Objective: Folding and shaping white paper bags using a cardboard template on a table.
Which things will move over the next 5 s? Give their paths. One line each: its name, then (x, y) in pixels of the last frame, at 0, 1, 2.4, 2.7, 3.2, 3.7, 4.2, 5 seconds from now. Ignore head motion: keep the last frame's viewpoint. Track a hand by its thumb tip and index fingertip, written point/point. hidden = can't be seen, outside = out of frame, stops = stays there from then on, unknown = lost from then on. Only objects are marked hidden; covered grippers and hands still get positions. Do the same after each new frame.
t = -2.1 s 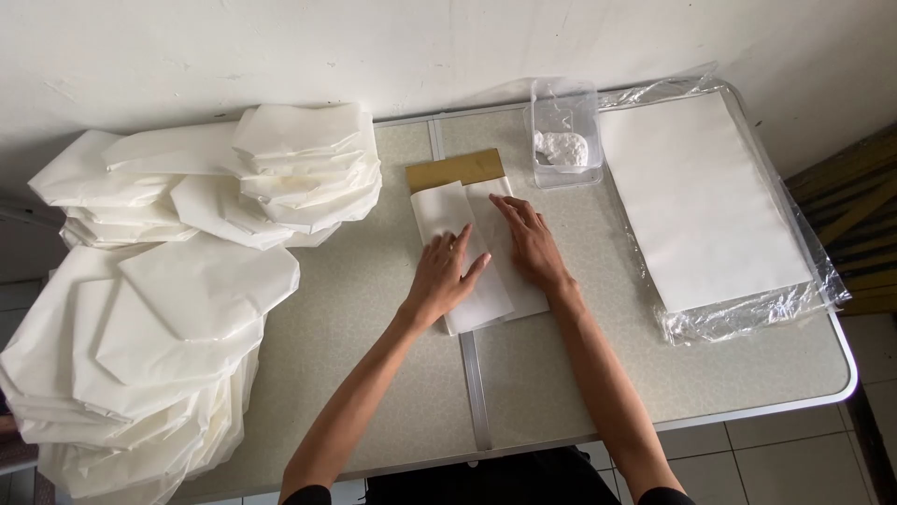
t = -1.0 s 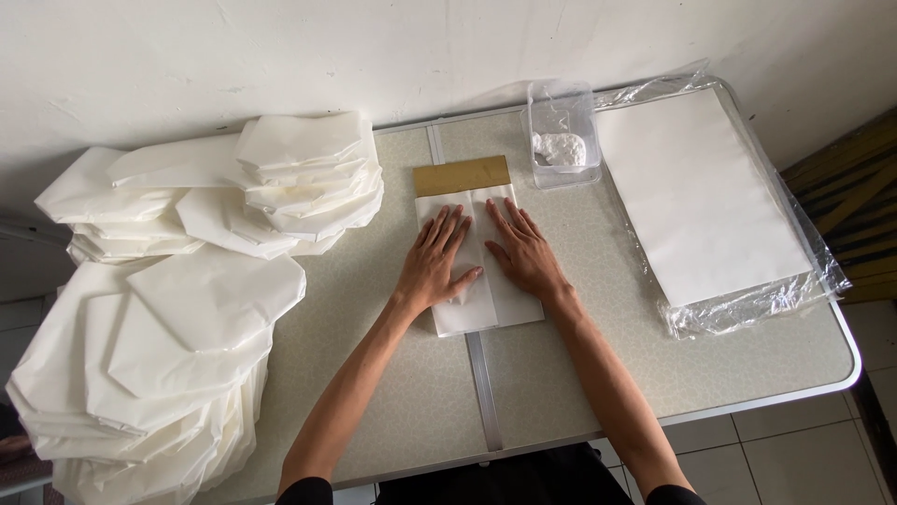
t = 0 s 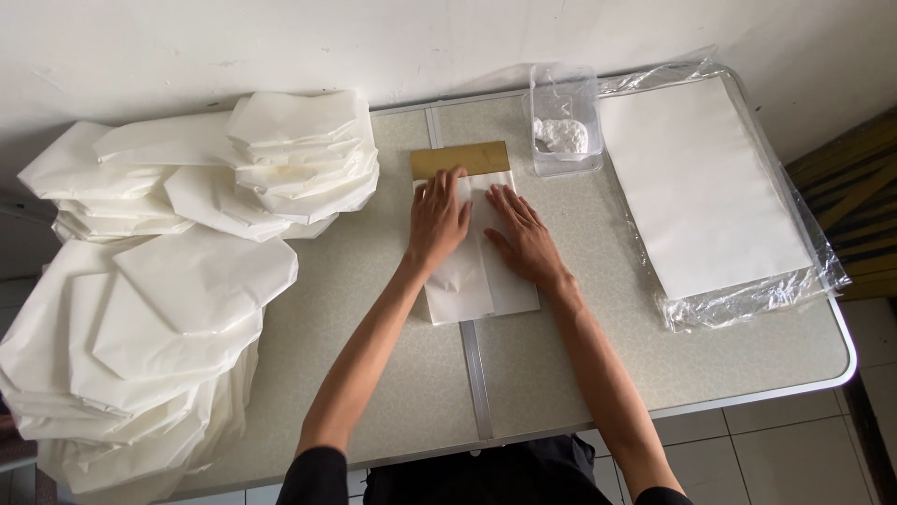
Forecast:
left hand: (469, 204)/(466, 176) (497, 309)/(485, 233) (462, 269)/(470, 238) (466, 275)/(464, 257) (462, 269)/(453, 265) (463, 267)/(442, 270) (455, 264)/(448, 265) (461, 314)/(447, 270)
right hand: (486, 231)/(489, 189) (487, 321)/(473, 224) (494, 247)/(474, 209) (513, 241)/(475, 210) (496, 254)/(464, 215) (521, 265)/(489, 213) (489, 261)/(460, 221) (500, 312)/(503, 230)

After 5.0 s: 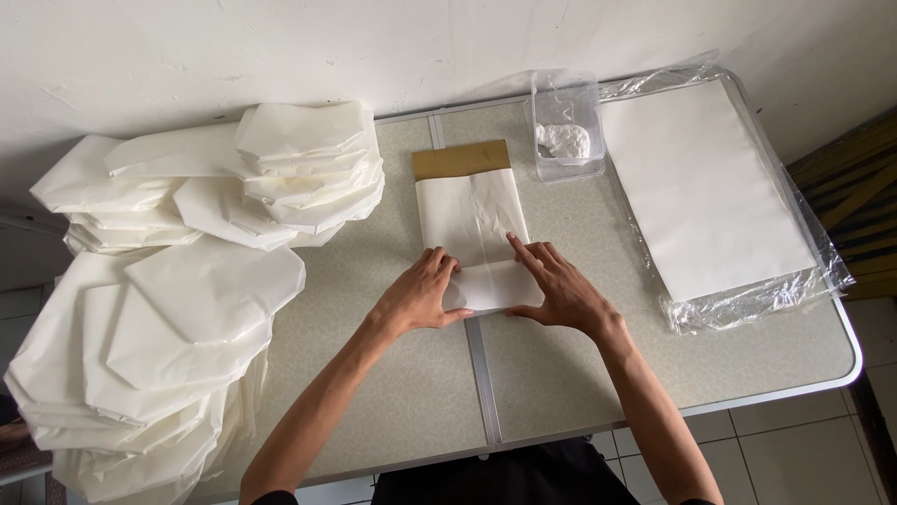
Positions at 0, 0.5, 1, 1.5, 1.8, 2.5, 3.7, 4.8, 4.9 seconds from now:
left hand: (468, 317)/(453, 273) (474, 312)/(463, 267) (471, 307)/(446, 274) (491, 256)/(468, 239) (491, 233)/(487, 230) (466, 236)/(477, 213) (457, 272)/(455, 240) stops
right hand: (506, 316)/(509, 234) (515, 303)/(494, 237) (516, 289)/(495, 225) (501, 256)/(493, 197) (494, 254)/(493, 199) (522, 266)/(519, 212) (518, 260)/(512, 217) (507, 269)/(464, 258) (513, 267)/(461, 251)

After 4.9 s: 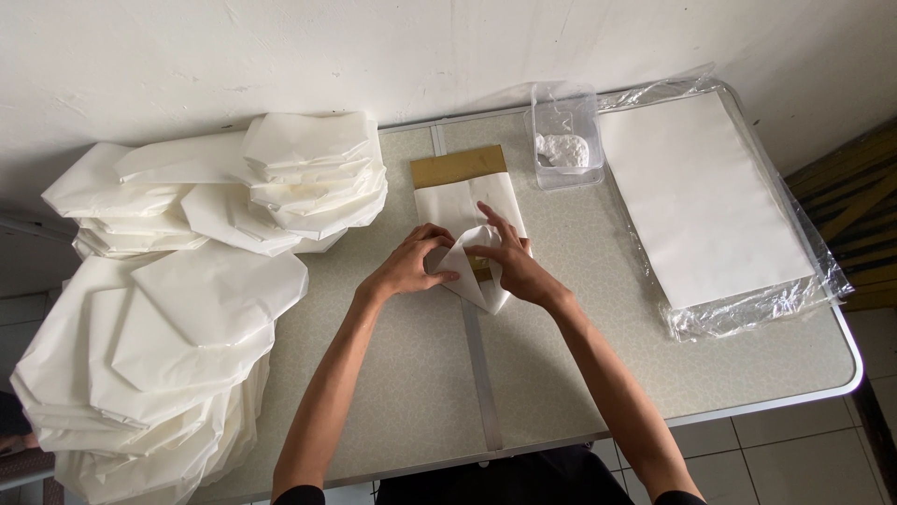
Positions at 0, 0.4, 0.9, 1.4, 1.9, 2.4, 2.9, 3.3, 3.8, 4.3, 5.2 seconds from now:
left hand: (459, 279)/(457, 250) (465, 254)/(458, 216) (473, 250)/(471, 214) (492, 240)/(467, 201) (485, 225)/(457, 181) (484, 224)/(455, 181) (485, 223)/(457, 176) (486, 225)/(458, 175) (479, 192)/(439, 164) (440, 243)/(460, 172) (472, 254)/(453, 194)
right hand: (513, 273)/(462, 258) (519, 252)/(524, 197) (518, 249)/(532, 195) (515, 251)/(531, 195) (492, 233)/(532, 170) (503, 238)/(532, 192) (499, 280)/(541, 219) (506, 269)/(518, 225) (456, 233)/(503, 170) (453, 235)/(501, 170) (512, 252)/(522, 202)

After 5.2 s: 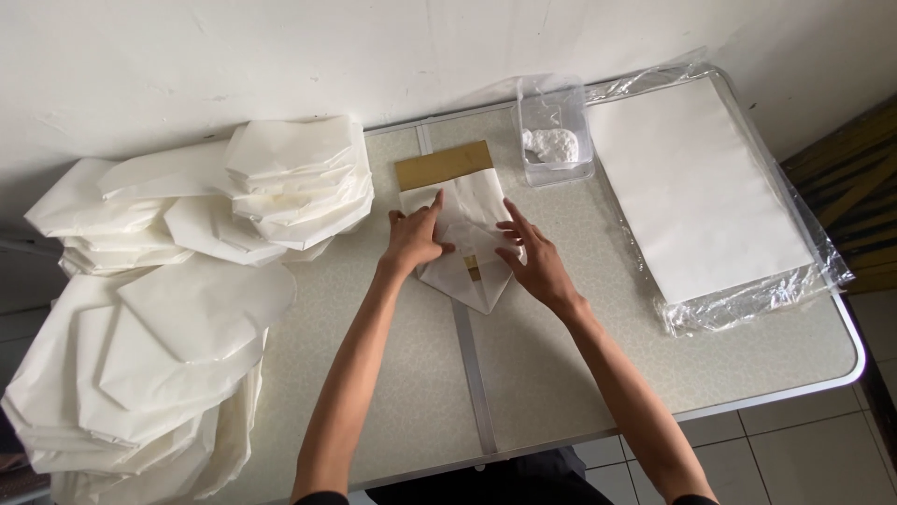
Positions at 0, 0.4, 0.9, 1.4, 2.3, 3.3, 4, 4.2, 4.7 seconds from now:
left hand: (461, 255)/(439, 195) (432, 258)/(435, 224) (441, 253)/(444, 242) (438, 262)/(447, 258) (470, 289)/(458, 288) (477, 318)/(472, 316) (470, 275)/(468, 275) stops
right hand: (499, 252)/(507, 201) (495, 254)/(491, 222) (482, 255)/(478, 222) (488, 255)/(475, 225) (474, 259)/(456, 248) (472, 261)/(462, 243) (477, 271)/(467, 251) (477, 271)/(466, 251) (470, 275)/(464, 248)

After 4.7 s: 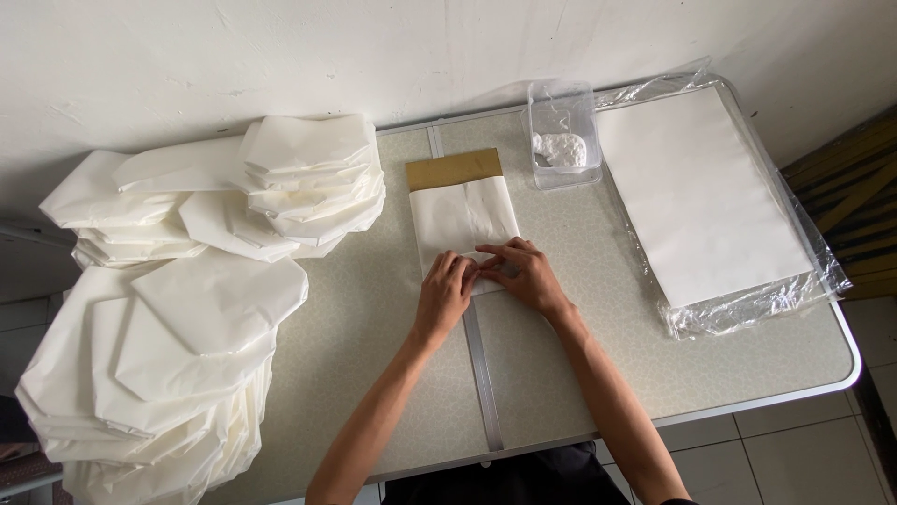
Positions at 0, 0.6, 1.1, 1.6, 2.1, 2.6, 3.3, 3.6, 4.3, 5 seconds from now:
white paper bag: (467, 236) (466, 233) (470, 232) (467, 230) (453, 244) (450, 243) (494, 208) (481, 212) (469, 208) (467, 226)
yellow-brown cardboard template: (454, 168) (454, 168) (454, 168) (454, 168) (432, 179) (432, 180) (516, 121) (488, 123) (472, 118) (406, 185)
left hand: (474, 272)/(472, 273) (464, 263)/(459, 250) (466, 279)/(469, 277) (475, 290)/(472, 285) (475, 274)/(457, 297) (479, 274)/(458, 299) (455, 255)/(403, 225) (441, 256)/(436, 253) (419, 250)/(427, 256) (418, 264)/(426, 259)
right hand: (480, 275)/(476, 248) (481, 273)/(491, 217) (491, 279)/(481, 234) (515, 245)/(532, 203) (496, 255)/(518, 215) (482, 260)/(501, 224) (513, 241)/(555, 206) (509, 246)/(549, 203) (489, 262)/(515, 205) (527, 232)/(528, 214)

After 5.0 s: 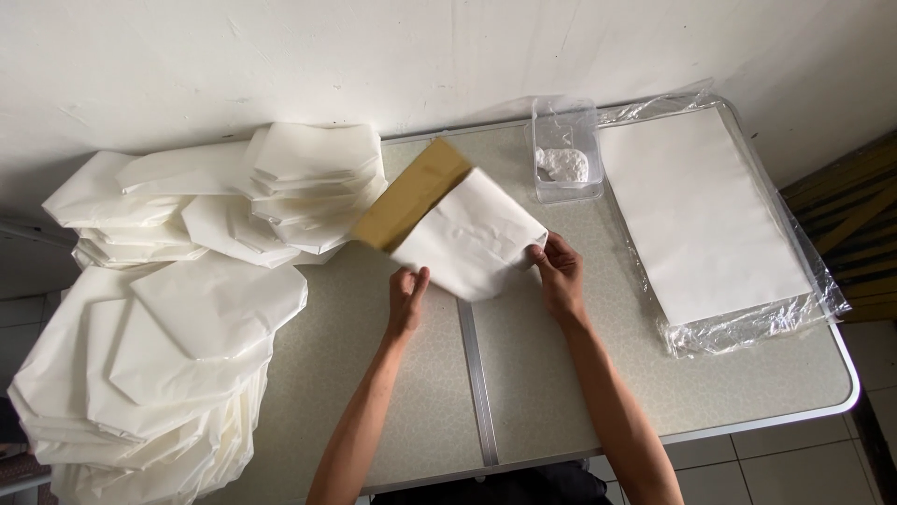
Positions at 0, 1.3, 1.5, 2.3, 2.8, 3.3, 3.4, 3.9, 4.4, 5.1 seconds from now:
white paper bag: (471, 237) (474, 240) (467, 241) (564, 238) (589, 209) (534, 198) (529, 203) (416, 147) (252, 165) (248, 162)
yellow-brown cardboard template: (412, 195) (393, 228) (385, 232) (418, 238) (438, 277) (471, 303) (474, 306) (488, 315) (497, 316) (474, 326)
left hand: (421, 274)/(429, 269) (390, 257)/(388, 247) (376, 261)/(379, 249) (345, 261)/(359, 245) (362, 251)/(385, 239) (428, 256)/(410, 244) (431, 259)/(414, 245) (452, 262)/(434, 247) (445, 274)/(437, 261) (444, 273)/(422, 252)
right hand: (531, 245)/(533, 227) (533, 237)/(541, 209) (527, 239)/(535, 212) (632, 226)/(632, 207) (645, 228)/(653, 212) (581, 231)/(600, 212) (577, 232)/(595, 212) (484, 189)/(499, 155) (245, 195)/(214, 182) (349, 178)/(332, 160)

